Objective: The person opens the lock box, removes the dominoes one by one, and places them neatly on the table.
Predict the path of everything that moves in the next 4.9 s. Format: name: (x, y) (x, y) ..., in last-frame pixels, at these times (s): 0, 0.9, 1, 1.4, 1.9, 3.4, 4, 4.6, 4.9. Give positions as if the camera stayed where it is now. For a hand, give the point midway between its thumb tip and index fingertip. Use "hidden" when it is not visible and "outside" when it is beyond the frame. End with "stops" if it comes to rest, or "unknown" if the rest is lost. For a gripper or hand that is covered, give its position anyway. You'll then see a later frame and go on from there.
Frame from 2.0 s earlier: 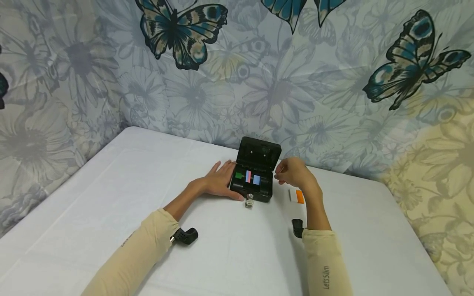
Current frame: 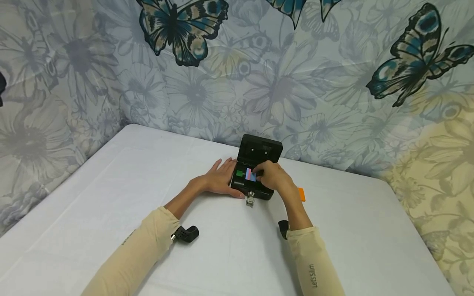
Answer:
light blue domino: (253, 176) hidden hidden hidden hidden (269, 167) (283, 171) (305, 182) (310, 189)
right hand: (262, 176) (256, 171) (256, 170) (256, 169) (256, 172) (277, 162) (291, 166) (313, 178) (321, 186)

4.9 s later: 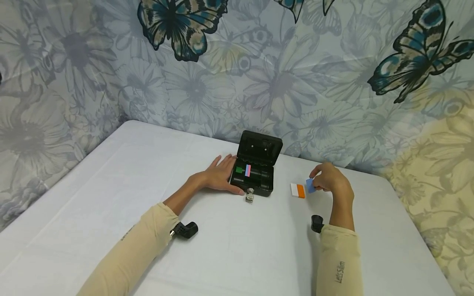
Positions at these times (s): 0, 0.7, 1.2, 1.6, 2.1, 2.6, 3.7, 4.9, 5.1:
right hand: (321, 183) (317, 189) (315, 189) (314, 190) (317, 187) (308, 178) (259, 169) stops

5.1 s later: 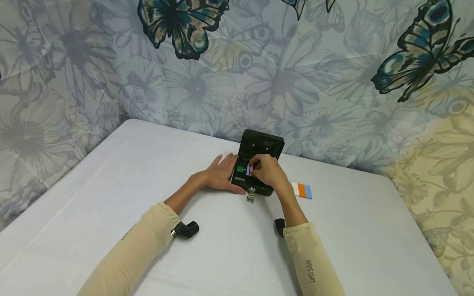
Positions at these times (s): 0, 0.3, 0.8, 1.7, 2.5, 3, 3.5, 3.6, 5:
pink domino: (251, 169) (251, 171) (251, 171) (252, 171) (264, 168) (270, 165) (273, 162) (273, 162) (294, 160)
right hand: (257, 169) (259, 169) (259, 170) (262, 169) (270, 162) (278, 162) (281, 160) (281, 159) (301, 157)

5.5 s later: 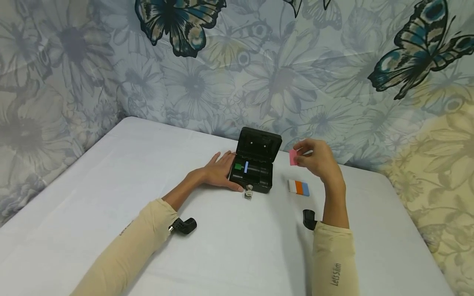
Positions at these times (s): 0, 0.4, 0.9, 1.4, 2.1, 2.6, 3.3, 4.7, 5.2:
pink domino: (294, 157) (308, 162) (316, 171) (317, 181) (312, 190) stops
right hand: (301, 154) (315, 159) (324, 167) (325, 179) (320, 188) (320, 186) (320, 175) (247, 164) (248, 165)

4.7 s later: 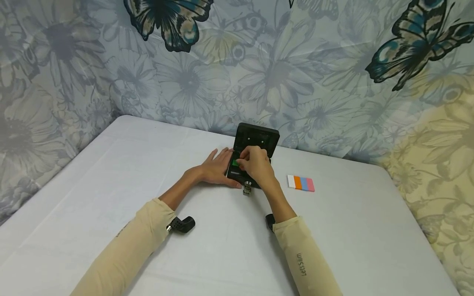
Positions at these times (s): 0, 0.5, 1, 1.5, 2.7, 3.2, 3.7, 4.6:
green domino: (236, 162) (237, 159) (236, 157) (244, 152) (253, 150) (253, 151) (254, 151) (263, 149)
right hand: (245, 160) (245, 161) (245, 162) (252, 153) (262, 148) (262, 148) (263, 148) (271, 146)

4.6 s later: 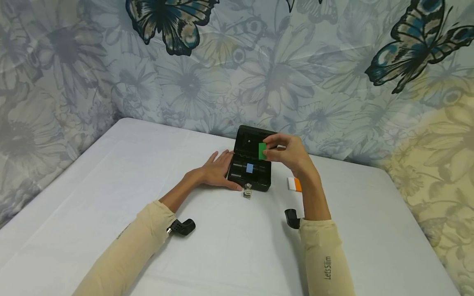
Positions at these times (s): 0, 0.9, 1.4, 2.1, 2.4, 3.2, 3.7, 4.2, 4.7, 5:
green domino: (263, 151) (289, 149) (309, 155) (323, 178) (322, 184) (317, 189) stops
right hand: (271, 148) (298, 145) (318, 152) (332, 176) (331, 182) (328, 186) (327, 184) (328, 184) (326, 176) (312, 167)

